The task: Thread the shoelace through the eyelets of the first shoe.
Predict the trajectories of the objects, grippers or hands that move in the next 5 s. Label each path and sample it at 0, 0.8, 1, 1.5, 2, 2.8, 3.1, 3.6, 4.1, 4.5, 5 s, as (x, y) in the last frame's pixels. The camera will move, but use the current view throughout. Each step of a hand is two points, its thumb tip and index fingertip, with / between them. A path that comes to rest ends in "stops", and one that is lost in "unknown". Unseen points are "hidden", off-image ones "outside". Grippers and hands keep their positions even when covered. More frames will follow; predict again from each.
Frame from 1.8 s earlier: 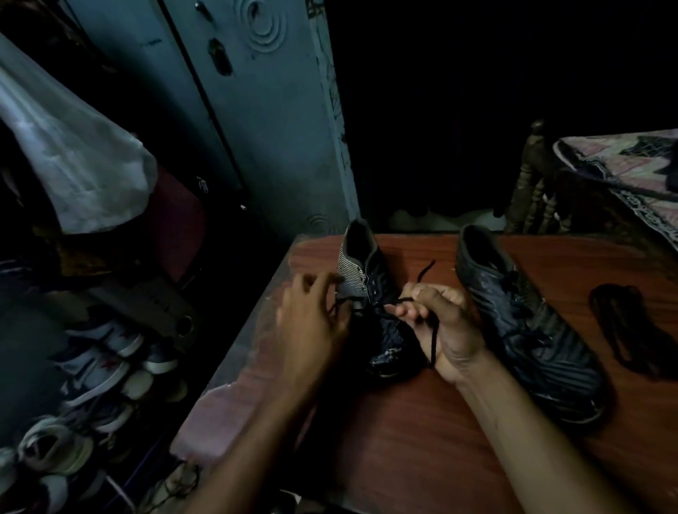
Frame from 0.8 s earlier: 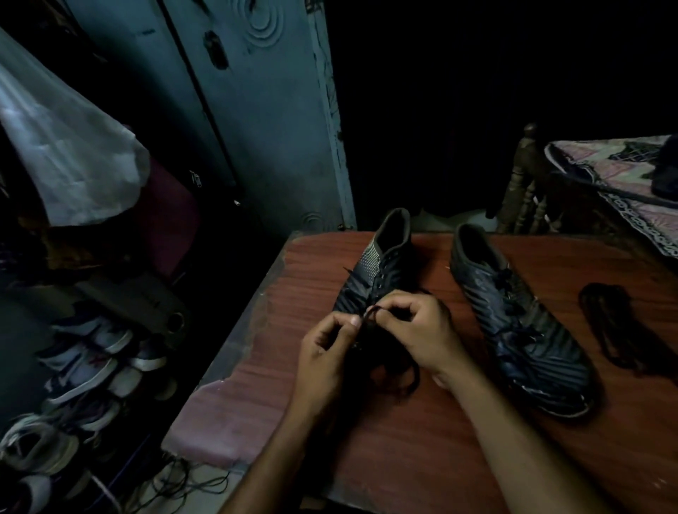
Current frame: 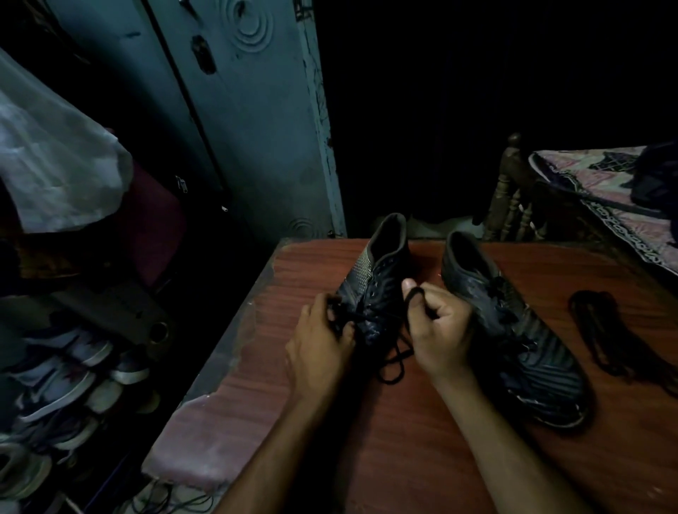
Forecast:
black football shoe with dotted heel: (375, 288) (377, 294) (380, 293) (382, 292) (370, 295) (361, 288) (355, 293) (363, 292) (356, 293) (341, 297) (340, 293)
black shoelace: (403, 323) (391, 330) (393, 326) (393, 324) (401, 312) (369, 319) (356, 338) (369, 341) (384, 316) (367, 323) (368, 333)
left hand: (352, 320)/(342, 301) (371, 333)/(370, 289) (381, 339)/(375, 302) (381, 322)/(379, 304) (347, 310)/(354, 293) (323, 313)/(329, 318) (343, 339)/(352, 349) (335, 371)/(366, 359) (354, 315)/(349, 323) (355, 334)/(353, 346) (349, 329)/(352, 339)
right hand: (410, 278)/(428, 326) (387, 315)/(386, 312) (384, 320)/(384, 316) (392, 312)/(388, 313) (409, 299)/(407, 295) (364, 340)/(375, 343) (370, 345)/(373, 307) (361, 344)/(367, 345) (388, 327)/(381, 339) (366, 324)/(371, 314) (358, 321)/(366, 329)

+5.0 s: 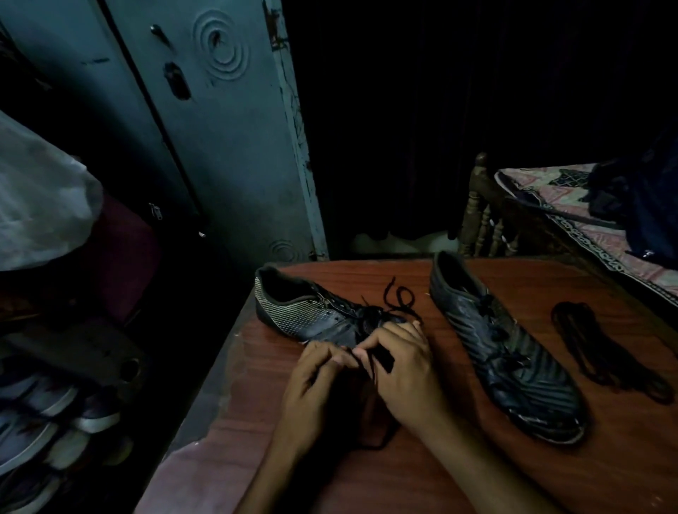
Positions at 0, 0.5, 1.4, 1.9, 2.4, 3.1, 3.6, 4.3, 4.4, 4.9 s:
black football shoe with dotted heel: (334, 320) (339, 320) (336, 319) (340, 317) (332, 318) (335, 322) (341, 314) (352, 312) stops
black shoelace: (367, 360) (365, 369) (368, 364) (370, 365) (367, 364) (370, 364) (366, 363) (368, 375) (371, 378) (392, 404)
left hand: (347, 358)/(351, 368) (357, 372)/(360, 366) (367, 358)/(366, 331) (324, 327)/(332, 348) (325, 374)/(333, 367) (332, 349)/(341, 342) (323, 354)/(328, 358) (312, 342)/(319, 340) (319, 347)/(335, 331) (333, 344)/(344, 321)
right hand: (355, 349)/(363, 356) (355, 377)/(362, 346) (366, 361)/(357, 351) (370, 359)/(365, 342) (371, 367)/(367, 349) (379, 372)/(369, 352) (373, 373)/(363, 360) (385, 372)/(366, 351) (383, 371)/(364, 359) (385, 306)/(380, 294)

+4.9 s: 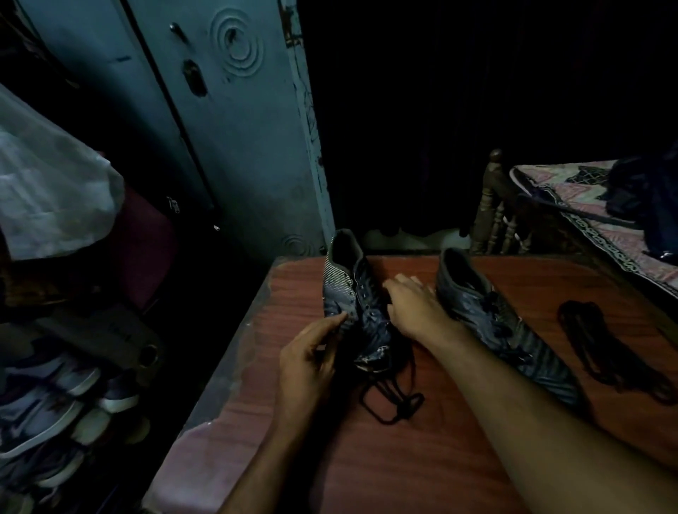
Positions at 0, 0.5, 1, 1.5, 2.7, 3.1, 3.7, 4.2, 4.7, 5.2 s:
black shoelace: (394, 394) (408, 398) (408, 400) (396, 339) (398, 382) (358, 349) (305, 323) (314, 300) (352, 383) (348, 383)
left hand: (339, 335)/(349, 313) (350, 342)/(357, 324) (346, 338)/(354, 319) (385, 295)/(393, 287) (392, 294)/(414, 264) (365, 256)/(413, 223) (378, 235)/(356, 204) unknown
right hand: (391, 300)/(387, 288) (441, 374)/(455, 377) (412, 316)/(408, 313) (413, 289)/(417, 291) (437, 270)/(435, 263) (384, 346)/(379, 357) (314, 347)/(309, 352) (378, 344)/(373, 351) (444, 362)/(445, 367) (440, 371)/(446, 372)

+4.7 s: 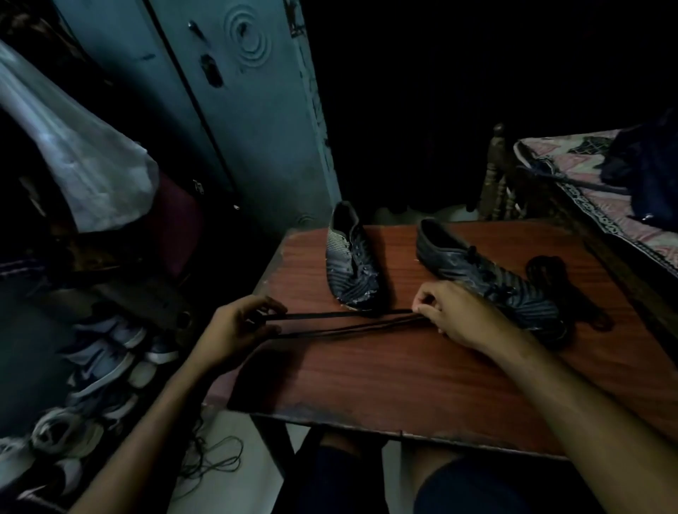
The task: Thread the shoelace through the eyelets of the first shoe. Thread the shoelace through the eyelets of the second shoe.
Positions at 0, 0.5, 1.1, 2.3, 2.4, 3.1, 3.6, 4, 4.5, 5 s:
black ribbed football shoe: (492, 281) (492, 281) (492, 281) (492, 281) (492, 281) (492, 281) (431, 252) (430, 277) (440, 259) (430, 266)
black shoelace: (344, 321) (343, 322) (289, 300) (271, 318) (270, 316) (273, 305) stops
black shoelace: (485, 269) (485, 269) hidden hidden hidden hidden hidden hidden (435, 255) (429, 257)
left hand: (278, 329)/(282, 315) (270, 339)/(274, 329) (239, 357)/(241, 349) (236, 370)/(236, 342) (236, 370)/(232, 335) (255, 330)/(245, 305) (386, 291)/(376, 267) (381, 310)/(376, 281) (422, 265)/(423, 236) (425, 267)/(421, 235)
right hand: (416, 302)/(417, 307) (414, 310)/(419, 311) (325, 244)/(328, 245) (290, 262)/(289, 259) (292, 260)/(289, 257) (293, 250)/(290, 245) (441, 297)/(447, 245) (419, 270)/(422, 239) (431, 243)/(424, 239) (431, 265)/(434, 256)

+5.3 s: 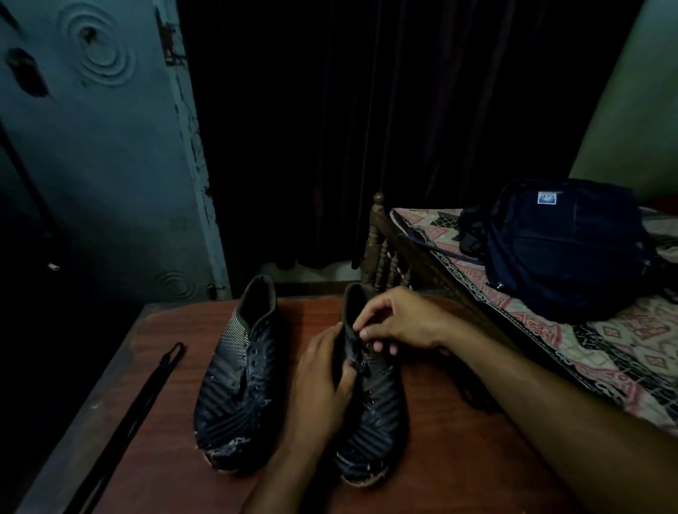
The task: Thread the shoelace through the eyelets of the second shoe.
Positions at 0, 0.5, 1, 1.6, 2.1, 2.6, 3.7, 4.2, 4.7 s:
black ribbed football shoe: (371, 386) (372, 393) (382, 411) (375, 421) (375, 422) (375, 422) (378, 422) stops
black shoelace: (364, 355) (360, 324) (368, 316) (366, 308) (307, 310) (352, 354) (369, 356) stops
left hand: (350, 360)/(342, 321) (352, 374)/(362, 338) (371, 363)/(368, 359) (365, 354)/(352, 315) (319, 327)/(327, 325) (345, 349)/(332, 316) (372, 375)/(368, 360) (370, 369)/(369, 359) (371, 367)/(365, 354)
right hand: (361, 334)/(357, 329) (354, 278)/(353, 270) (387, 280)/(362, 264) (393, 256)/(391, 231) (339, 270)/(328, 265) (365, 377)/(370, 366) (377, 345)/(380, 363) (382, 346)/(379, 350) (374, 353)/(390, 354)

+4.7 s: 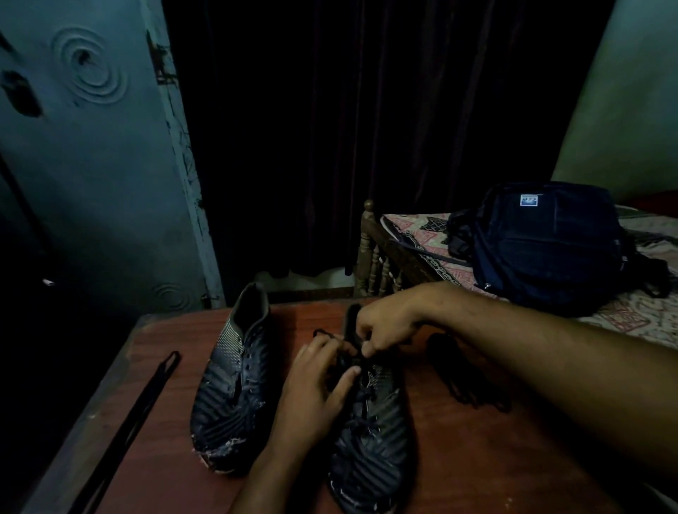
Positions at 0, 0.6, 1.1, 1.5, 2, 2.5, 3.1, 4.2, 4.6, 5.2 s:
black ribbed football shoe: (370, 413) (379, 405) (383, 407) (378, 407) (374, 399) (379, 401) (380, 403) (374, 387) stops
black shoelace: (358, 358) (376, 337) (371, 333) (366, 357) (360, 360) (366, 366) (360, 371) (359, 366) (356, 366) (364, 368)
left hand: (360, 365)/(354, 354) (361, 363)/(362, 348) (356, 359)/(359, 351) (356, 356)/(356, 351) (354, 360)/(363, 348) (361, 361)/(366, 356) (349, 391)/(362, 383) (356, 354)/(360, 385) (363, 365)/(358, 379) (366, 364)/(370, 380)
right hand: (363, 352)/(379, 353) (367, 307)/(376, 300) (381, 277)/(373, 262) (375, 350)/(378, 344) (361, 360)/(366, 353) (364, 376)/(367, 370) (359, 369)/(364, 377) (362, 371)/(364, 381) (362, 372)/(365, 385) (362, 390)/(365, 393)

